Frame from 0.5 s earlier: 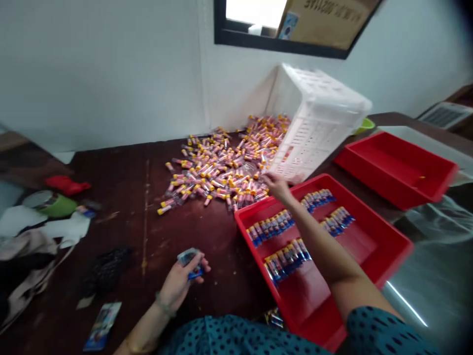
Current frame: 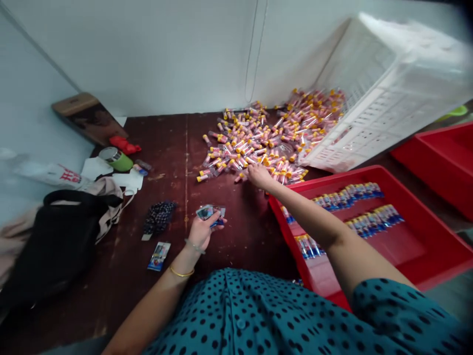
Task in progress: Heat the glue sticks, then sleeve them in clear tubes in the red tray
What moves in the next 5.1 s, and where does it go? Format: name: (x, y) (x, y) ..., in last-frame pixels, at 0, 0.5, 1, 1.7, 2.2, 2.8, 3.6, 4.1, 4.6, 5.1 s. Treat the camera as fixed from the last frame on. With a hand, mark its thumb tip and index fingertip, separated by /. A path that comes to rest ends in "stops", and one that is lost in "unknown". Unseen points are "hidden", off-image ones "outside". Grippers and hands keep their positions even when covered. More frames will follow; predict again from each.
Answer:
stack of blue printed sleeves: (210, 215) (218, 219) (219, 223) (248, 229) (266, 223) (276, 218) (247, 219) (230, 219) (180, 240) (195, 241)
pink glue stick with yellow cap: (245, 176) (238, 204) (247, 206) (257, 229) (269, 228) (277, 222) (397, 210) stops
left hand: (222, 212)/(219, 212) (231, 219)/(229, 217) (237, 229)/(231, 230) (261, 231)/(261, 229) (282, 227)/(279, 224) (293, 223)/(288, 221) unknown
right hand: (247, 175)/(245, 174) (232, 213)/(232, 214) (256, 198)/(252, 194) (263, 230)/(262, 223) (279, 249)/(288, 206) (292, 238)/(289, 209) (429, 197)/(428, 195) (245, 168)/(244, 170) unknown

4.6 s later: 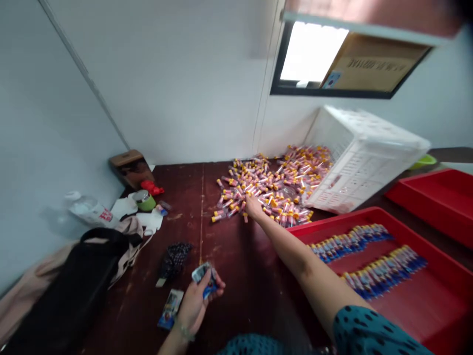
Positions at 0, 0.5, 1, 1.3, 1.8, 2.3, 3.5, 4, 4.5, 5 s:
stack of blue printed sleeves: (205, 279) (220, 280) (229, 314) (243, 318) (265, 321) (282, 299) (250, 304) (251, 306) (242, 299) (227, 314)
pink glue stick with yellow cap: hidden (248, 279) (279, 301) (281, 321) (303, 352) (316, 316) (358, 340) hidden hidden hidden
pink glue stick with yellow cap: hidden hidden hidden hidden hidden hidden hidden hidden (271, 213) (256, 285)
pink glue stick with yellow cap: hidden hidden hidden hidden hidden hidden hidden hidden (273, 215) (265, 272)
left hand: (215, 270)/(216, 274) (237, 281)/(233, 275) (251, 325)/(240, 319) (267, 333)/(256, 323) (283, 329)/(277, 311) (298, 305)/(292, 295) (260, 292)/(260, 288) (263, 296)/(258, 293) (250, 290)/(246, 287) (243, 306)/(237, 302)

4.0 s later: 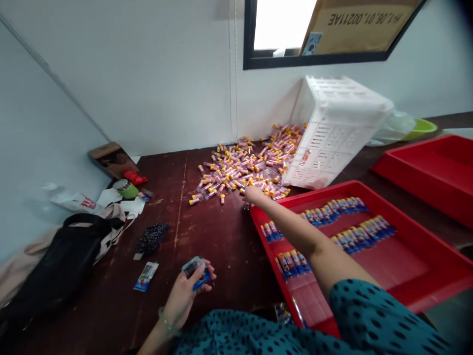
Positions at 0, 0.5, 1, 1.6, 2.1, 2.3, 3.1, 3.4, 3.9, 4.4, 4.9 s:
stack of blue printed sleeves: (197, 272) (193, 267) (175, 279) (188, 261) (205, 250) (207, 251) (214, 249) (226, 253) (235, 252) (238, 262) (244, 256)
pink glue stick with yellow cap: hidden (241, 193) (194, 253) (215, 241) (219, 244) (222, 242) (230, 238) (240, 251) (245, 259) (319, 293) (300, 298)
pink glue stick with yellow cap: hidden (246, 196) (211, 243) (237, 234) (231, 245) (234, 242) (251, 233) (257, 253) (264, 264) (319, 277) (289, 269)
left hand: (208, 264)/(209, 262) (200, 260)/(202, 258) (188, 271)/(188, 269) (202, 266)/(197, 270) (216, 254)/(216, 255) (219, 252)/(218, 257) (228, 258)/(225, 253) (237, 258)/(240, 255) (246, 260)/(248, 256) (249, 263)/(251, 267) (260, 264)/(255, 262)
right hand: (239, 196)/(243, 196) (242, 191)/(240, 187) (204, 252)/(203, 255) (225, 233)/(226, 229) (220, 249)/(221, 249) (223, 243)/(224, 246) (237, 229)/(241, 227) (241, 252)/(243, 244) (247, 262)/(247, 257) (306, 272)/(311, 273) (283, 265)/(277, 264)

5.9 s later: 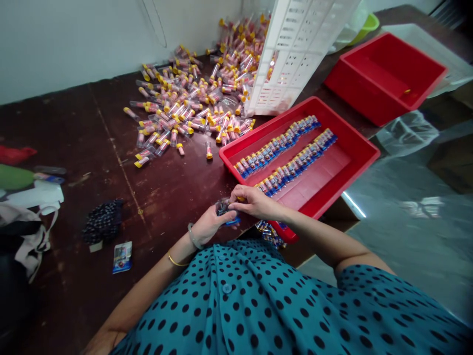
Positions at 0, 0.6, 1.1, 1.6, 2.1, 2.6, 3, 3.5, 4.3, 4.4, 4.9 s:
stack of blue printed sleeves: (222, 207) (215, 208) (216, 207) (213, 208) (221, 209) (224, 209) (225, 208) (224, 208) (184, 204) (171, 205) (178, 202)
pink glue stick with yellow cap: (240, 200) (249, 189) (249, 199) (250, 182) (243, 197) (242, 207) (243, 208) (274, 184) (280, 214) stops
pink glue stick with yellow cap: (209, 150) (209, 150) (209, 150) (209, 150) (209, 150) (209, 150) (209, 150) (209, 150) (207, 150) (196, 151) (194, 184)
left hand: (238, 214)/(237, 209) (233, 211)/(226, 211) (233, 210)/(229, 210) (230, 218)/(223, 215) (236, 213)/(236, 212) (240, 210)/(240, 208) (239, 210)/(240, 207) (236, 206)/(239, 204) (191, 196)/(194, 196) (181, 196)/(184, 198) (190, 200)/(192, 198)
right hand: (230, 205)/(235, 207) (248, 183)/(240, 179) (242, 191)/(243, 195) (253, 177)/(249, 172) (243, 197)/(245, 190) (240, 213)/(240, 201) (242, 210)/(241, 203) (275, 181)/(273, 177) (200, 150)/(201, 148) (197, 155)/(194, 151) (188, 195)/(190, 195)

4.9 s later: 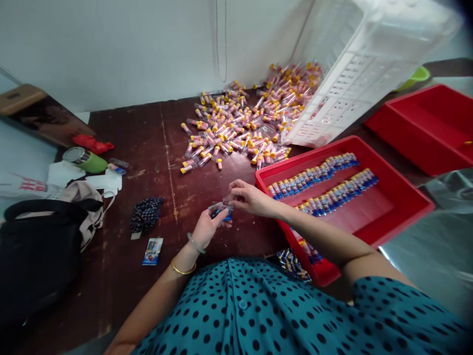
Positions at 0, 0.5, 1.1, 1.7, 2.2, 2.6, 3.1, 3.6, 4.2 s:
stack of blue printed sleeves: (217, 210) (220, 214) (239, 219) (252, 222) (252, 225) (238, 229) (223, 221) (213, 209) (225, 221)
pink glue stick with yellow cap: (231, 196) (247, 194) (257, 209) (262, 226) (296, 213) (316, 246) stops
pink glue stick with yellow cap: hidden hidden hidden hidden hidden hidden (253, 155) (227, 196) (256, 197)
left hand: (230, 211)/(229, 209) (237, 218)/(231, 219) (253, 222)/(252, 220) (265, 226)/(265, 224) (261, 220)/(263, 219) (247, 220)/(249, 222) (230, 212)/(230, 214) (225, 208)/(223, 206) (242, 229)/(235, 229)
right hand: (228, 206)/(229, 206) (255, 188)/(249, 185) (263, 204)/(263, 204) (267, 226)/(265, 222) (305, 207)/(303, 208) (312, 213)/(312, 215) (251, 158)/(251, 156) (225, 201)/(227, 201) (262, 188)/(258, 184)

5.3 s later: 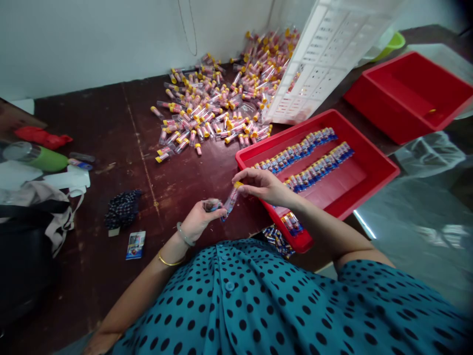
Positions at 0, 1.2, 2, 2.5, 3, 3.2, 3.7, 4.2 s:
stack of blue printed sleeves: (213, 205) (229, 206) (205, 202) (185, 199) (183, 202) (179, 202) (196, 203) (196, 209)
pink glue stick with yellow cap: (233, 196) (274, 183) (296, 220) stops
pink glue stick with yellow cap: hidden hidden (248, 132) (233, 136) (225, 140) (221, 142) (212, 189) (229, 178)
pink glue stick with yellow cap: hidden hidden hidden hidden hidden (231, 146) (224, 201) (257, 186)
left hand: (230, 212)/(225, 209) (240, 203)/(242, 204) (217, 199)/(217, 199) (193, 193)/(198, 194) (189, 195)/(192, 196) (189, 195)/(191, 196) (208, 201)/(209, 201) (215, 211)/(210, 214)
right hand: (238, 188)/(235, 182) (282, 181)/(280, 180) (245, 133)/(248, 136) (233, 141)/(234, 139) unknown

